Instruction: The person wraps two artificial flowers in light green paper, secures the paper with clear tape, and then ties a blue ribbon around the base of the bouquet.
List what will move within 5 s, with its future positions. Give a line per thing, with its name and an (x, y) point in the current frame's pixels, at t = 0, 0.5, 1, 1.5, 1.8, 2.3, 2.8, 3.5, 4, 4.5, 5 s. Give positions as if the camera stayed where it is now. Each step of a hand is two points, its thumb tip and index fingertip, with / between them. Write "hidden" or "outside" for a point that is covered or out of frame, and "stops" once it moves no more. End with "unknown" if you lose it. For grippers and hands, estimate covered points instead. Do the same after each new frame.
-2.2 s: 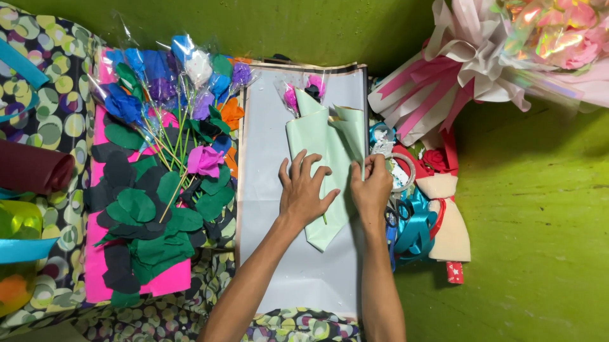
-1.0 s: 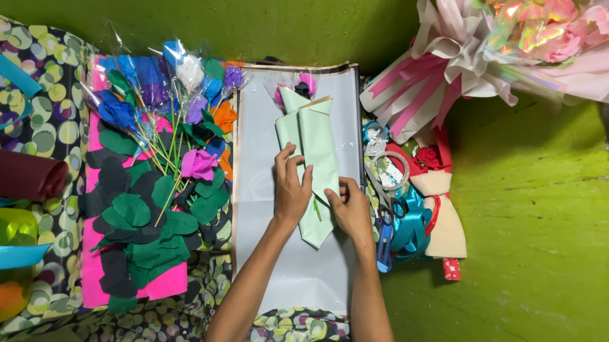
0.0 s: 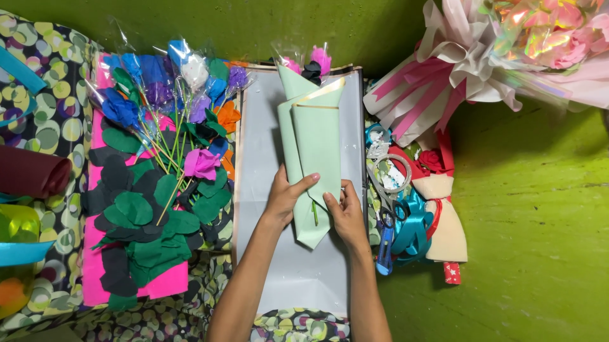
pink flower bouquet in light green paper: (311, 147) (309, 143) (295, 136) (278, 134) (266, 134) (259, 137) (265, 148) (289, 162) (289, 158) (282, 161) (281, 160)
left hand: (325, 174)/(311, 156) (334, 191)/(329, 154) (316, 175)/(318, 145) (302, 163)/(301, 141) (293, 157)/(282, 134) (291, 151)/(274, 126) (293, 166)/(273, 145) (297, 187)/(277, 172) (318, 174)/(332, 166) (316, 193)/(325, 186) (310, 190)/(309, 192)
right hand: (326, 192)/(328, 186) (321, 197)/(322, 213) (324, 198)/(317, 198) (311, 223)/(314, 219) (316, 223)/(319, 218) (345, 217)/(333, 198) (333, 195)/(325, 185) (330, 182)/(331, 172) (336, 187)/(339, 174) (335, 201)/(331, 195) (326, 208)/(327, 199)

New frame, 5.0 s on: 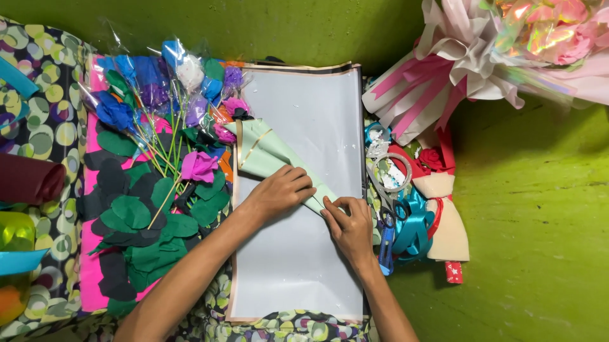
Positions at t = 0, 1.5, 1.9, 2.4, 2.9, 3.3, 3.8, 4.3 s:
pink flower bouquet in light green paper: (278, 161) (279, 165) (284, 174) (288, 144) (288, 120) (300, 120) (304, 126) (308, 123)
left hand: (307, 191)/(307, 193) (266, 167)/(276, 154) (262, 171)/(277, 154) (312, 198)/(287, 171) (310, 151)/(308, 168) (315, 156)/(317, 163) (316, 169)/(330, 156) (323, 150)/(331, 137)
right hand: (325, 210)/(325, 201) (315, 199)/(323, 199) (312, 206)/(321, 201) (310, 196)/(315, 200) (283, 209)/(304, 188) (285, 198)/(294, 167) (285, 211)/(283, 192) (280, 201)/(287, 197)

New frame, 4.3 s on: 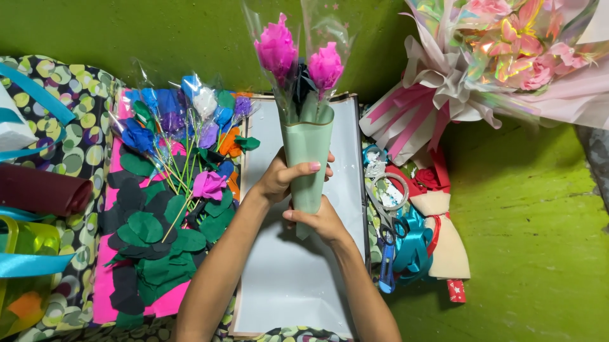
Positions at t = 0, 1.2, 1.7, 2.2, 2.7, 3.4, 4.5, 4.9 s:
pink flower bouquet in light green paper: (306, 143) (322, 136) (323, 137) (317, 138) (311, 132) (283, 125) (285, 134) (271, 141)
left hand: (319, 165)/(327, 155) (318, 143)/(316, 112) (326, 143)/(306, 139) (336, 166)/(295, 115) (330, 185)/(315, 150) (317, 182)/(310, 147) (309, 180)/(312, 176) (283, 183)/(294, 185)
right hand: (281, 214)/(289, 212) (283, 201)/(294, 201) (286, 199)/(294, 193) (286, 197)/(291, 178) (283, 200)/(289, 184) (302, 200)/(293, 202) (288, 225)/(306, 187) (382, 206)/(381, 196)

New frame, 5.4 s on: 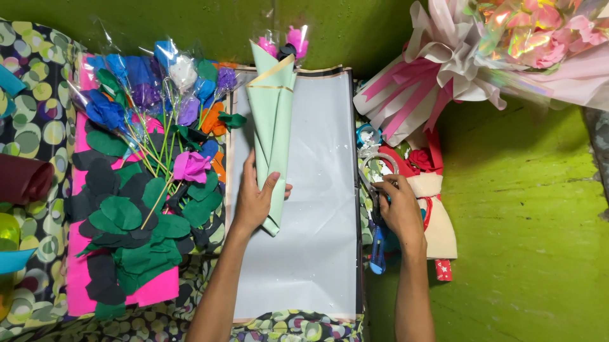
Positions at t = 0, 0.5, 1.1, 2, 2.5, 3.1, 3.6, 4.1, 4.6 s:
pink flower bouquet in light green paper: (272, 128) (272, 130) (273, 115) (280, 114) (288, 108) (240, 101) (227, 101) (253, 104) (258, 107)
roll of clear tape: (380, 171) (392, 167) (331, 169) (398, 156) (356, 172) (292, 200) (287, 204) (293, 199) (325, 201)
left hand: (277, 170)/(258, 147) (286, 181)/(291, 171) (302, 185)/(307, 171) (302, 186)/(310, 172) (314, 179)/(318, 166) (282, 179)/(285, 172) (276, 181)/(278, 171) (288, 182)/(288, 176) (293, 199)/(292, 187)
right hand: (382, 197)/(374, 188) (393, 187)/(392, 184) (345, 185)/(346, 182) (377, 169)/(382, 170) (339, 196)/(343, 195) (306, 237)/(303, 218) (308, 224)/(301, 220) (309, 209)/(298, 204) (358, 201)/(341, 198)

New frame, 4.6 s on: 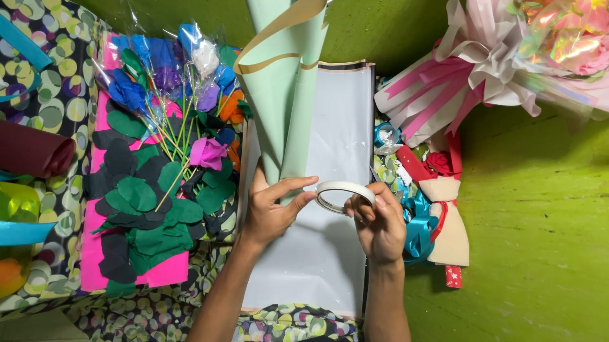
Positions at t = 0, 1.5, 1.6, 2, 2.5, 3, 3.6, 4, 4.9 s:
pink flower bouquet in light green paper: (284, 97) (295, 107) (293, 100) (282, 88) (296, 96) (307, 98) (281, 87) (285, 79) (291, 81)
roll of clear tape: (345, 198) (341, 200) (341, 195) (330, 191) (370, 172) (331, 177) (324, 178) (325, 178) (318, 176)
black-handled scissors: (377, 179) (377, 179) (377, 179) (377, 179) (391, 187) (399, 192) (397, 198) (403, 194) (427, 149)
left hand: (311, 193)/(312, 181) (311, 195)/(313, 192) (311, 187)/(311, 185) (309, 173)/(308, 171) (311, 184)/(310, 185) (308, 184)/(307, 185) (286, 173)/(286, 174) (286, 165)/(286, 165) (288, 160)/(287, 160)
right hand: (377, 200)/(359, 196) (366, 184)/(349, 172) (361, 205)/(366, 176) (326, 221)/(335, 207) (354, 183)/(370, 189) (384, 204)/(387, 201) (398, 218)/(407, 213) (419, 215)/(421, 210) (427, 163)/(449, 175)

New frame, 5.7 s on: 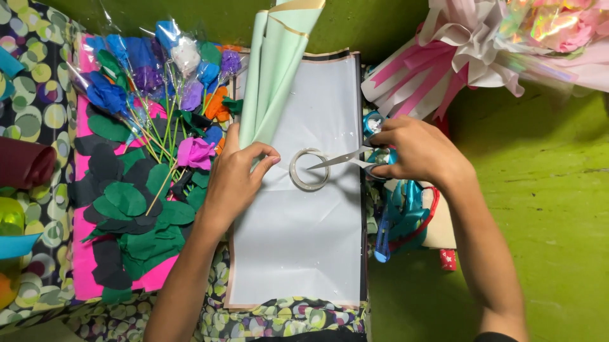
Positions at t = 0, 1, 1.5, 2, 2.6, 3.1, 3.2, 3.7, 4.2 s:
pink flower bouquet in light green paper: (273, 74) (260, 76) (263, 87) (269, 84) (301, 93) (302, 91) (302, 90) (287, 78) (278, 79)
black-handled scissors: (352, 157) (326, 151) (325, 159) stops
left hand: (277, 157)/(275, 157) (267, 158)/(267, 160) (277, 181)/(278, 182) (273, 175)/(291, 170) (286, 177)/(269, 139) (288, 180)/(260, 151) (286, 182)/(265, 146) (283, 168)/(256, 135) (284, 165)/(251, 133)
right hand: (375, 172)/(378, 149) (351, 155)/(350, 141) (290, 192)/(288, 182) (338, 153)/(336, 149) (278, 153)/(278, 156) (274, 152)/(292, 151) (274, 152)/(292, 151) (285, 152)/(285, 133) (295, 150)/(301, 141)

